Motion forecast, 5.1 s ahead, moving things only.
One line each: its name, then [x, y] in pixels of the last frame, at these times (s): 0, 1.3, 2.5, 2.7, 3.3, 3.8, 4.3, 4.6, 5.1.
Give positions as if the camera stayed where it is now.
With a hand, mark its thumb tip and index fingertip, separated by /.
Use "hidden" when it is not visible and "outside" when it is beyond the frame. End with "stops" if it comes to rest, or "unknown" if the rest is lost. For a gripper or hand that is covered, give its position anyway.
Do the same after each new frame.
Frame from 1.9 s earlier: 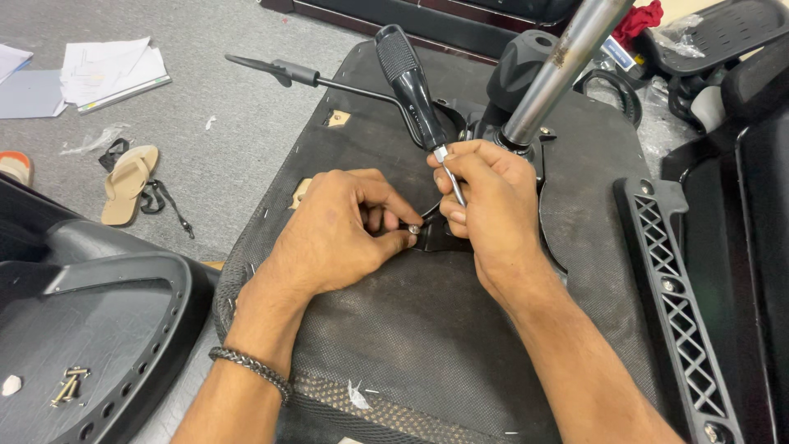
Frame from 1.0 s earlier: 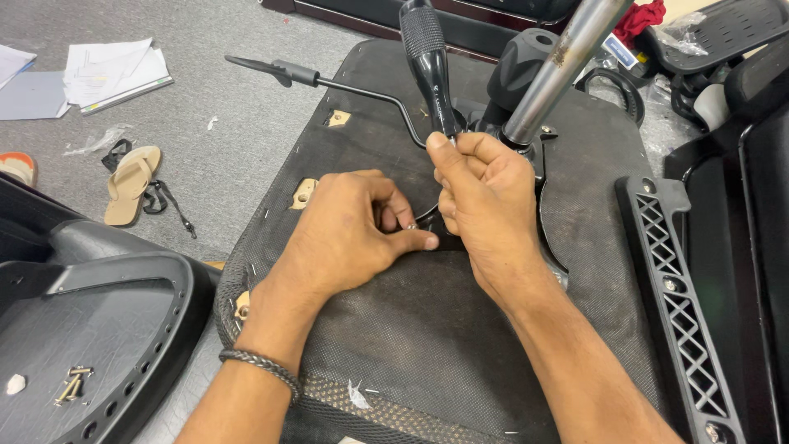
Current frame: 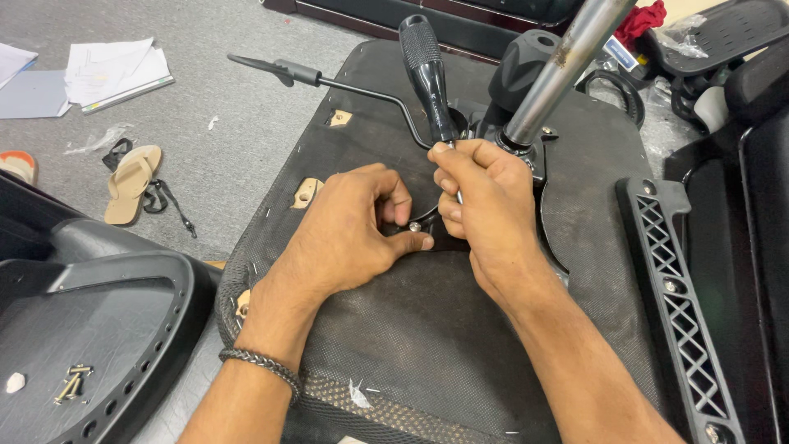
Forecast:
black-handled screwdriver: [440, 122] [473, 100] [454, 112] stops
left hand: [428, 246]/[398, 226] [415, 238]/[417, 186] [418, 237]/[415, 191] [417, 237]/[415, 192] [419, 242]/[416, 187] [412, 246]/[421, 189] [416, 246]/[421, 190] [414, 246]/[422, 187] [429, 246]/[420, 187]
right hand: [440, 148]/[438, 163] [457, 130]/[435, 121] [445, 144]/[406, 130] [452, 133]/[406, 127] [475, 116]/[415, 106] [474, 115]/[437, 97] [477, 106]/[404, 110] [482, 109]/[425, 100] [485, 106]/[414, 104]

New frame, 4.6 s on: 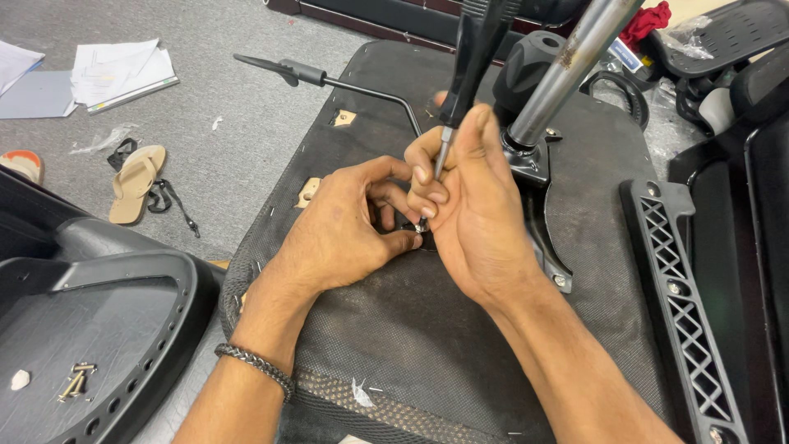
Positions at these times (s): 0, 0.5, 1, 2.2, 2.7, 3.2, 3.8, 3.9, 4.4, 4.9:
black-handled screwdriver: [455, 109] [454, 109] [450, 112] [460, 109] [474, 108] [462, 107] [456, 114] stops
left hand: [416, 246]/[425, 187] [431, 246]/[423, 187] [432, 217]/[419, 207] [428, 249]/[426, 220] [420, 248]/[423, 220] [430, 245]/[416, 230] [436, 249]/[399, 226] [438, 248]/[400, 224] [432, 244]/[414, 224] [437, 254]/[406, 223]
right hand: [486, 110]/[429, 100] [488, 107]/[417, 104] [482, 105]/[427, 108] [494, 107]/[433, 111] [507, 106]/[433, 93] [502, 104]/[421, 90] [491, 108]/[413, 109] [486, 109]/[424, 115] [491, 104]/[413, 91] [489, 112]/[431, 84]

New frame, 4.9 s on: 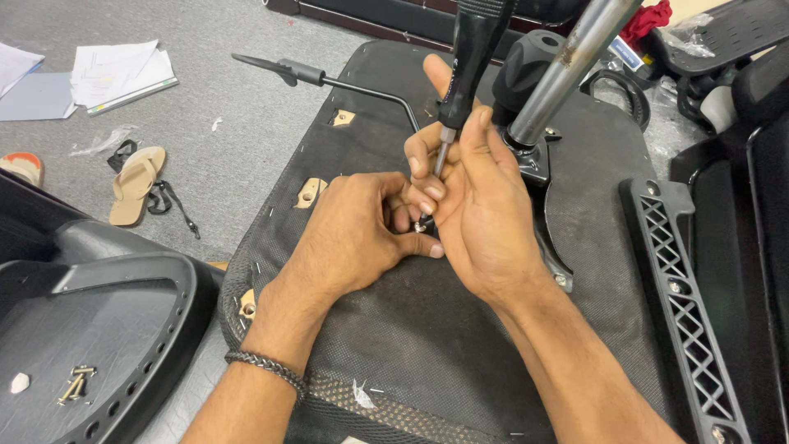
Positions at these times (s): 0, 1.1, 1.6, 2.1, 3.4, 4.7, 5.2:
left hand: [437, 254]/[406, 224] [435, 246]/[416, 221] [438, 252]/[401, 226] [437, 245]/[404, 223] [433, 246]/[420, 224] [437, 238]/[393, 232] [435, 248]/[400, 226]
right hand: [489, 112]/[430, 84] [484, 105]/[417, 95] [486, 108]/[417, 96] [485, 108]/[421, 106] [485, 107]/[424, 106] [487, 107]/[422, 108] [486, 109]/[433, 105]

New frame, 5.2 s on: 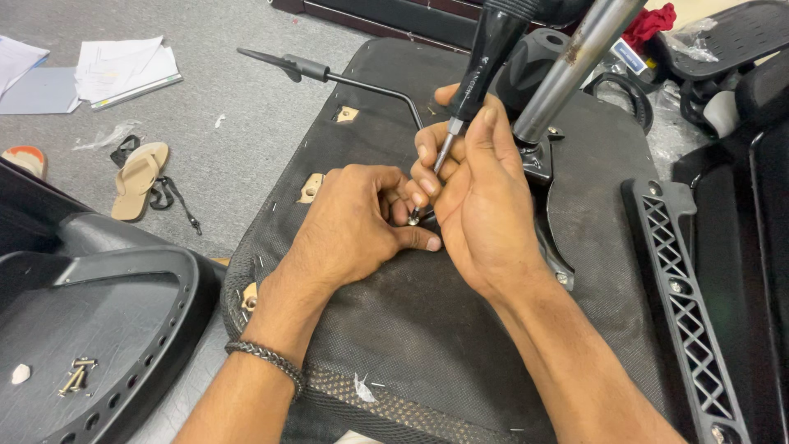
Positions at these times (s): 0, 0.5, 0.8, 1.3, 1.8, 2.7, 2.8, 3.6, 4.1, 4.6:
black-handled screwdriver: [467, 101] [460, 100] [480, 107] [458, 99] [465, 99] [506, 93] [521, 90] [446, 138] [473, 142] [562, 165]
silver screw: [413, 221] [421, 218] [416, 220] [427, 223] [426, 215] [422, 209] [420, 200] [401, 199] stops
left hand: [439, 246]/[404, 223] [442, 243]/[401, 224] [443, 243]/[400, 226] [432, 245]/[410, 225] [447, 230]/[403, 217] [431, 220]/[421, 203] [428, 211]/[418, 195] [413, 204]/[416, 185] [432, 227]/[429, 203] [428, 223]/[429, 203]
right hand: [494, 106]/[440, 102] [468, 109]/[432, 98] [454, 114]/[429, 101] [460, 109]/[417, 88] [503, 98]/[426, 90] [537, 98]/[472, 73] [553, 99]/[488, 70] [444, 147]/[447, 167] [476, 143]/[462, 167] [570, 186]/[543, 193]

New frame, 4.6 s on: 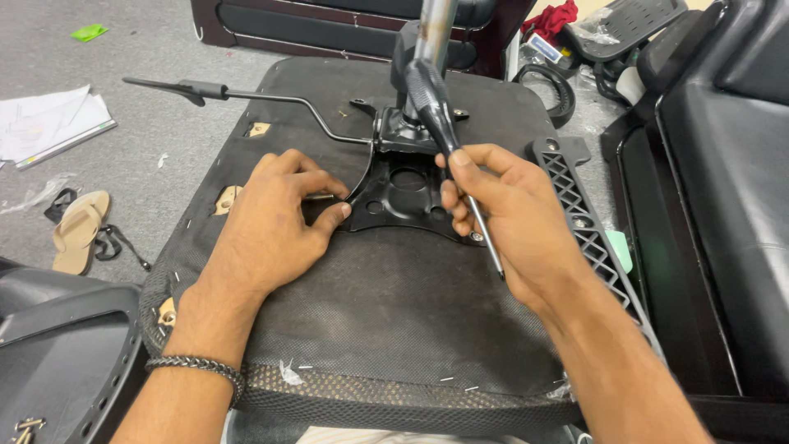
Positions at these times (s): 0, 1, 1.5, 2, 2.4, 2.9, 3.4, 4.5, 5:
black-handled screwdriver: [446, 138] [586, 137] [531, 117] [515, 124] [498, 117] [497, 110] [490, 132] [534, 115] [563, 120]
silver screw: [320, 197] hidden hidden hidden hidden hidden hidden [292, 157] [292, 157]
silver screw: [477, 236] [477, 236] [477, 236] [477, 236] [477, 236] [477, 236] [477, 236] [477, 236] [488, 205]
left hand: [345, 213]/[344, 195] [330, 197]/[335, 191] [306, 196]/[310, 188] [309, 196]/[306, 191] [322, 210]/[322, 200] [332, 237]/[332, 197] [359, 221]/[353, 195] [474, 227]/[476, 203] [477, 232]/[479, 214]
right hand: [456, 155]/[439, 167] [541, 156]/[570, 183] [502, 165]/[538, 154] [501, 154]/[533, 152] [486, 129]/[519, 132] [481, 123]/[507, 135] [485, 149]/[511, 146] [546, 86]/[521, 84] [601, 69]/[547, 98]

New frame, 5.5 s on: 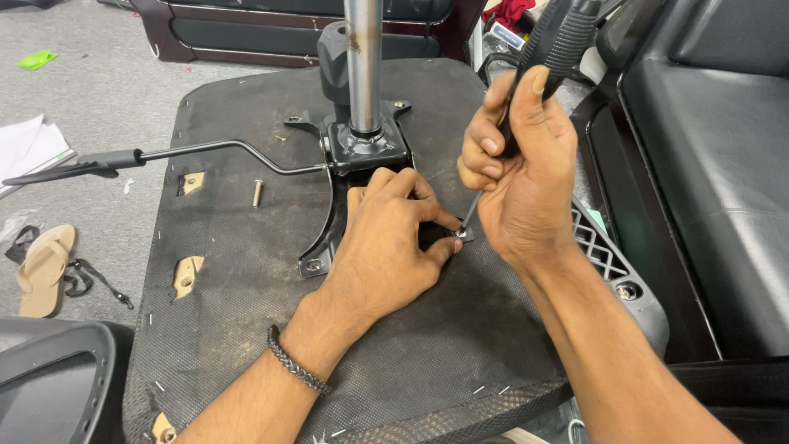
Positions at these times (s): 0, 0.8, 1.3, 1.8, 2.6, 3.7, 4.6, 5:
black-handled screwdriver: [518, 123] [485, 115] [465, 123] [467, 118] [465, 128] [469, 129] [476, 122] [477, 121]
silver screw: [461, 233] [454, 236] [452, 237] [443, 236] [443, 237] [448, 236] stops
left hand: [456, 250]/[455, 233] [465, 219]/[456, 212] [463, 222]/[451, 216] [463, 211]/[455, 203] [468, 208]/[463, 198] [469, 200]/[470, 188] [467, 200]/[463, 193] [472, 196]/[473, 194]
right hand: [549, 73]/[493, 108] [461, 94]/[479, 145] [477, 110]/[441, 126] [463, 124]/[448, 113] [480, 127]/[453, 119] [486, 130]/[472, 112] [482, 128]/[468, 117] [483, 132]/[457, 115]

